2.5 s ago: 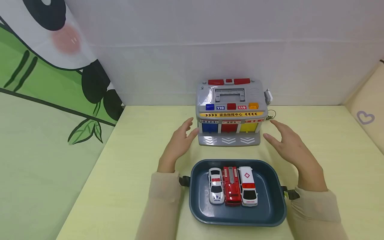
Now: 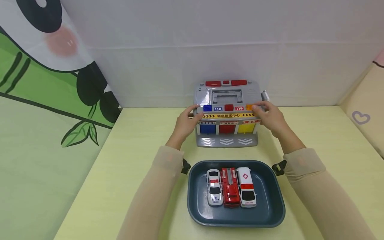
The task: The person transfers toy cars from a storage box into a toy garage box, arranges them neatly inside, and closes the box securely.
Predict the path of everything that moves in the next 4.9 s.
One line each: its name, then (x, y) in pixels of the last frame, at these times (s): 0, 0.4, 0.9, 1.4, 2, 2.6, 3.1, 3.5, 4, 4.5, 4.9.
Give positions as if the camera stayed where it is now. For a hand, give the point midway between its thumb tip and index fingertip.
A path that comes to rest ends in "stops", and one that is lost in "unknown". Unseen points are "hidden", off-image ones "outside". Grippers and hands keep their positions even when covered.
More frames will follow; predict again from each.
right hand: (247, 106) (247, 106) (248, 105) (252, 109) (253, 114) (258, 124) (257, 148) (252, 164) (253, 174) (243, 180) (240, 179)

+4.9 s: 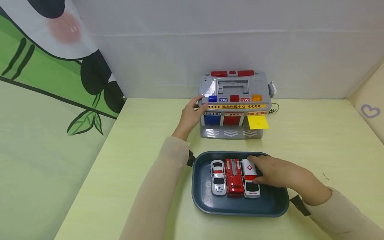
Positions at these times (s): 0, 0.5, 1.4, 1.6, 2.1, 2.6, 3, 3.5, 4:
white toy ambulance: (250, 178) (250, 180) (251, 179) (251, 180) (254, 179) (258, 166) (259, 157) (260, 150) (260, 145)
right hand: (244, 172) (242, 173) (241, 175) (241, 176) (244, 171) (250, 157) (252, 148) (253, 141) (254, 137)

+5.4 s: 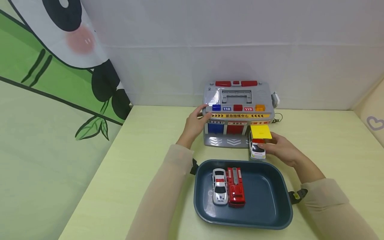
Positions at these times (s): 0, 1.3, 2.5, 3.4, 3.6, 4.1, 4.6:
right hand: (253, 139) (257, 135) (262, 125) (258, 120) (257, 119) stops

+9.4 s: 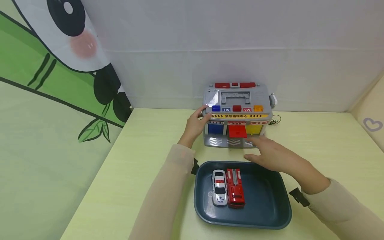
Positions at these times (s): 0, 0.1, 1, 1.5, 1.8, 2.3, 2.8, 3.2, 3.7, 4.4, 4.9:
red toy fire truck: (235, 187) (235, 187) (235, 187) (235, 189) (235, 189) (234, 189) (234, 190) (236, 187) (239, 186) (249, 172) (253, 164)
right hand: (238, 149) (238, 154) (234, 181) (231, 184) (231, 184) (228, 185) (227, 185) (229, 183) (232, 180) (244, 163) (248, 153)

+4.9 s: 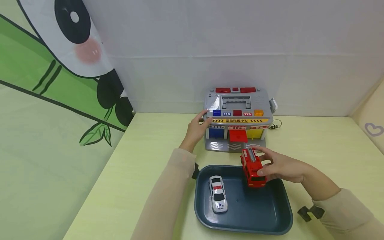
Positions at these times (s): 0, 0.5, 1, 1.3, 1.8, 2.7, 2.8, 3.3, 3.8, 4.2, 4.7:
red toy fire truck: (253, 167) (254, 160) (251, 155) (249, 155) (244, 154) (238, 153) (237, 153) (236, 153) stops
right hand: (248, 157) (248, 150) (245, 144) (243, 144) (239, 144) (233, 144) (233, 144) (232, 145) (233, 146) stops

